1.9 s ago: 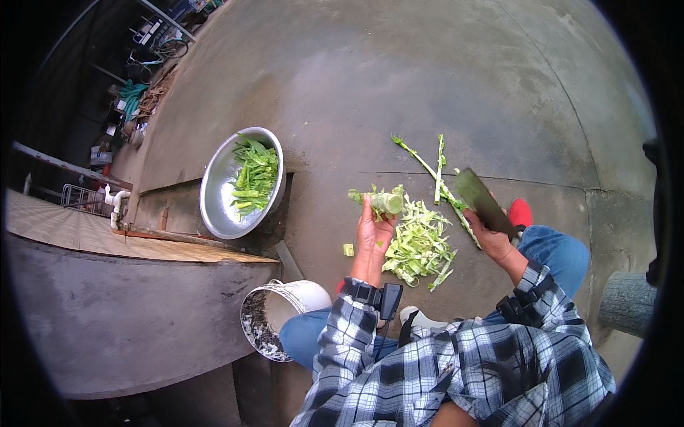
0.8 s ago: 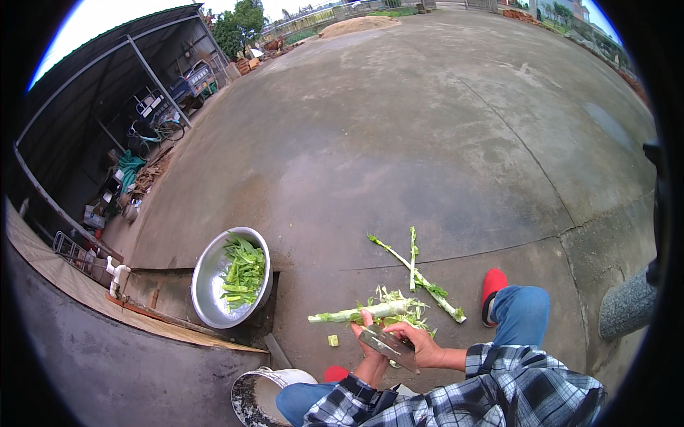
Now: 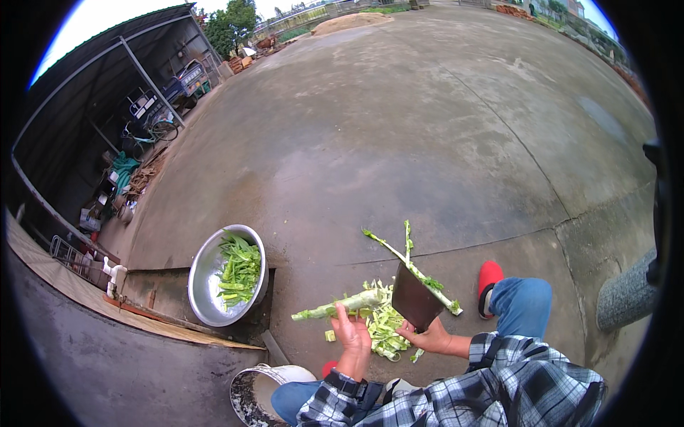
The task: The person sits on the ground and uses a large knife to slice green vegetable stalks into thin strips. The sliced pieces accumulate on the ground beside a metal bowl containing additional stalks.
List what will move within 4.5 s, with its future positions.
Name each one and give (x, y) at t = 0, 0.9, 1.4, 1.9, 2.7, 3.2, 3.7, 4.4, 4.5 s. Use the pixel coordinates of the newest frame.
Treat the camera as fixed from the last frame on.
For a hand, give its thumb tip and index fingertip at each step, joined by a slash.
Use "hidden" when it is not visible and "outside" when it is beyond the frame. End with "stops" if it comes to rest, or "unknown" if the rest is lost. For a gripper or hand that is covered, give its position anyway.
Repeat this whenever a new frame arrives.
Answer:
large metal cleaver: (415, 299) (431, 314) (403, 347) (391, 364) (385, 353) (414, 274) (396, 358) (388, 372) (388, 370)
thick green celtuce stalk: (340, 306) (345, 303) (351, 314) (347, 313) (349, 309) (360, 314) (342, 314) stops
left hand: (337, 305)/(340, 302) (332, 302)/(345, 296) (338, 307)/(354, 309) (338, 308)/(354, 311) (347, 308)/(355, 310) (355, 307)/(365, 309) (334, 313)/(350, 312) stops
right hand: (398, 334)/(403, 325) (415, 307)/(413, 280) (406, 339)/(400, 312) (404, 352)/(393, 325) (400, 351)/(389, 318) (411, 306)/(411, 301) (407, 344)/(397, 319) (405, 356)/(391, 332) (404, 355)/(392, 330)

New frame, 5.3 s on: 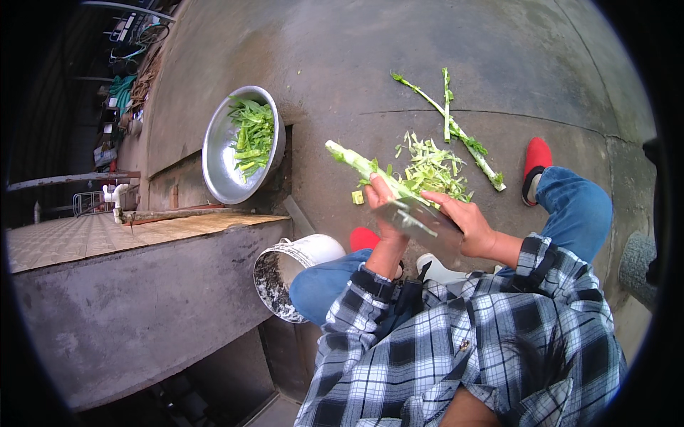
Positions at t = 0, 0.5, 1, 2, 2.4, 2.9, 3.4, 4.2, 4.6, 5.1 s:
large metal cleaver: (422, 224) (446, 165) (418, 250) (414, 232) (415, 224) (436, 168) (439, 176) (423, 261) (424, 252) (424, 243)
thick green celtuce stalk: (374, 174) (396, 182) (382, 173) (395, 176) (407, 178) (422, 196) (384, 180) (370, 182) (368, 182) (375, 183)
left hand: (372, 175)/(387, 183) (388, 176)/(405, 173) (368, 177)/(389, 169) (384, 181)/(402, 178) (399, 186)/(425, 185) (409, 191)/(424, 190) (371, 176)/(392, 177) (356, 185)/(376, 179) (354, 185)/(370, 180) (360, 182)/(376, 179)
right hand: (437, 234)/(427, 193) (452, 187)/(449, 169) (453, 233)/(436, 203) (448, 224)/(436, 198) (447, 221)/(438, 190) (453, 184)/(447, 158) (453, 203)/(452, 184) (448, 246)/(436, 220) (448, 242)/(435, 216) (437, 235)/(425, 200)

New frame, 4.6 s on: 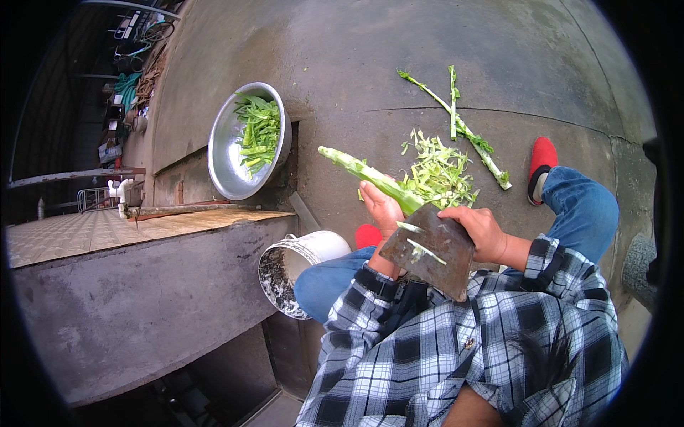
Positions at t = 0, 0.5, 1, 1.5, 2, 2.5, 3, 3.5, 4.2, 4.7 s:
large metal cleaver: (431, 250) (430, 240) (419, 248) (448, 163) (423, 243) (422, 221) (422, 205) (467, 132) (422, 251) (425, 218)
thick green celtuce stalk: (374, 178) (382, 179) (384, 183) (400, 182) (400, 172) (413, 176) (427, 189) (416, 189) (402, 173) (406, 174)
left hand: (360, 182)/(377, 177) (367, 179)/(383, 176) (370, 182)/(387, 177) (383, 179)/(402, 180) (387, 179)/(408, 181) (407, 189)/(436, 184) (436, 205)/(440, 194) (402, 184)/(420, 187) (388, 180)/(404, 182) (398, 184)/(421, 179)
right hand: (454, 240)/(442, 214) (444, 233)/(432, 197) (447, 225)/(432, 192) (463, 192)/(457, 159) (453, 228)/(442, 200) (454, 220)/(445, 187) (453, 210)/(439, 174) (468, 172)/(470, 164) (456, 235)/(443, 213) (457, 215)/(448, 191)

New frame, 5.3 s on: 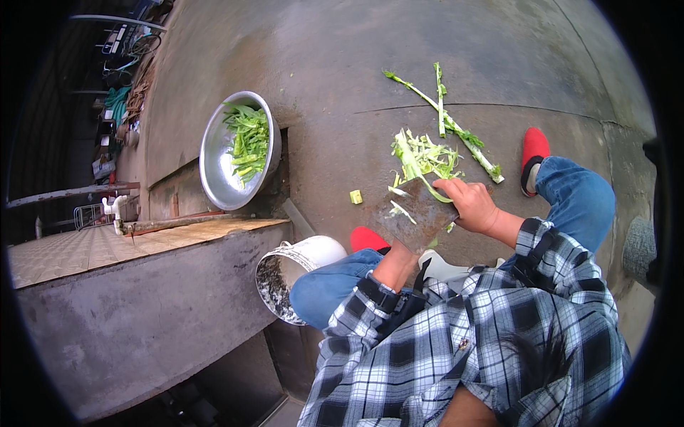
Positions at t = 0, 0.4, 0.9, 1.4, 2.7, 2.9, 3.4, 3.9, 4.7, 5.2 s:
large metal cleaver: (414, 213) (413, 203) (422, 174) (444, 146) (427, 169) (463, 113) (437, 147) (428, 236) (441, 156) (418, 251)
thick green celtuce stalk: (410, 173) (418, 176) (431, 204) (411, 184) (431, 201) (421, 194) (397, 185) (371, 183) (359, 181) (367, 184)
left hand: (420, 199)/(432, 193) (429, 209)/(429, 203) (427, 200)/(437, 203) (394, 183)/(416, 185) (421, 193)/(436, 200) (407, 189)/(428, 197) (389, 173)/(404, 176) (360, 175)/(372, 176) (354, 178)/(362, 176) (355, 179)/(370, 180)
right hand: (448, 207)/(437, 185) (447, 201)/(441, 175) (450, 183)/(439, 157) (454, 175)/(457, 171) (451, 183)/(442, 156) (466, 150)/(465, 138) (448, 188)/(445, 175) (447, 234)/(434, 205) (446, 196)/(445, 179) (449, 236)/(432, 212)

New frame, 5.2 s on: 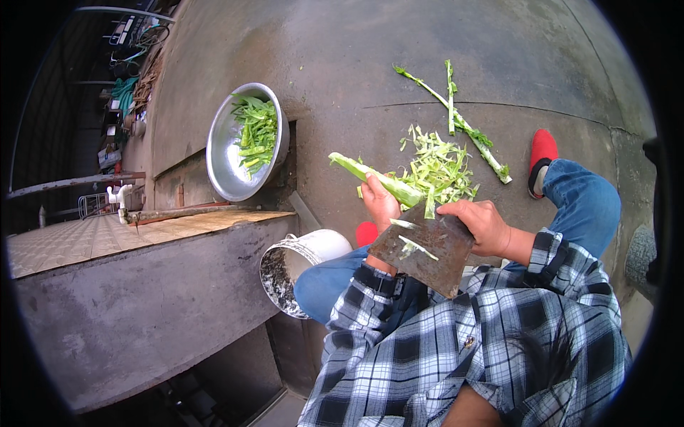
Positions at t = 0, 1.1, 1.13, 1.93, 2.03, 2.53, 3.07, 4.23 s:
large metal cleaver: (425, 249) (405, 225) (406, 224) (409, 209) (411, 215) (420, 218) (468, 127) (429, 262)
thick green celtuce stalk: (376, 179) (378, 181) (381, 184) (367, 178) (371, 179) (380, 179) (405, 176) (391, 173)
left hand: (364, 174)/(379, 175) (385, 170)/(392, 169) (385, 171)/(391, 169) (367, 180)/(378, 177) (371, 179)/(381, 177) (379, 180)/(389, 187) (394, 169)/(409, 174) (379, 170)/(395, 171)
right hand: (457, 235)/(441, 210) (438, 230)/(417, 187) (437, 229)/(417, 187) (440, 227)/(418, 192) (441, 230)/(419, 196) (446, 233)/(429, 196) (468, 166)/(468, 158) (459, 240)/(442, 216)

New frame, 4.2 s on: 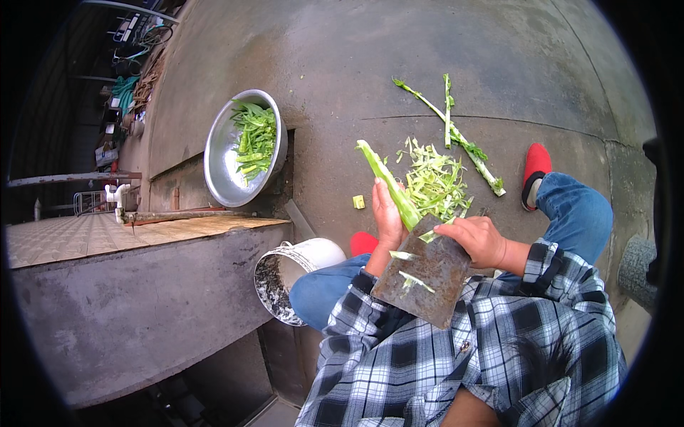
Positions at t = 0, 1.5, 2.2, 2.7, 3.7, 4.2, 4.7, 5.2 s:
large metal cleaver: (424, 271) (417, 225) (420, 219) (455, 155) (437, 176) (443, 171) (449, 157) (424, 251)
thick green celtuce stalk: (388, 184) (418, 186) (429, 193) (433, 204) (378, 186) (381, 188) (386, 189) (367, 188)
left hand: (376, 180)/(392, 182) (437, 213)/(444, 196) (442, 214)/(442, 205) (422, 195)/(435, 203) (369, 188)/(381, 185) (370, 185)/(386, 188) (371, 184)/(387, 179) (349, 187)/(369, 182)
right hand: (453, 251)/(437, 227) (449, 224)/(443, 191) (451, 219)/(443, 182) (460, 182)/(458, 159) (436, 230)/(444, 187) (437, 225)/(445, 178) (451, 208)/(454, 167) (453, 239)/(442, 216)

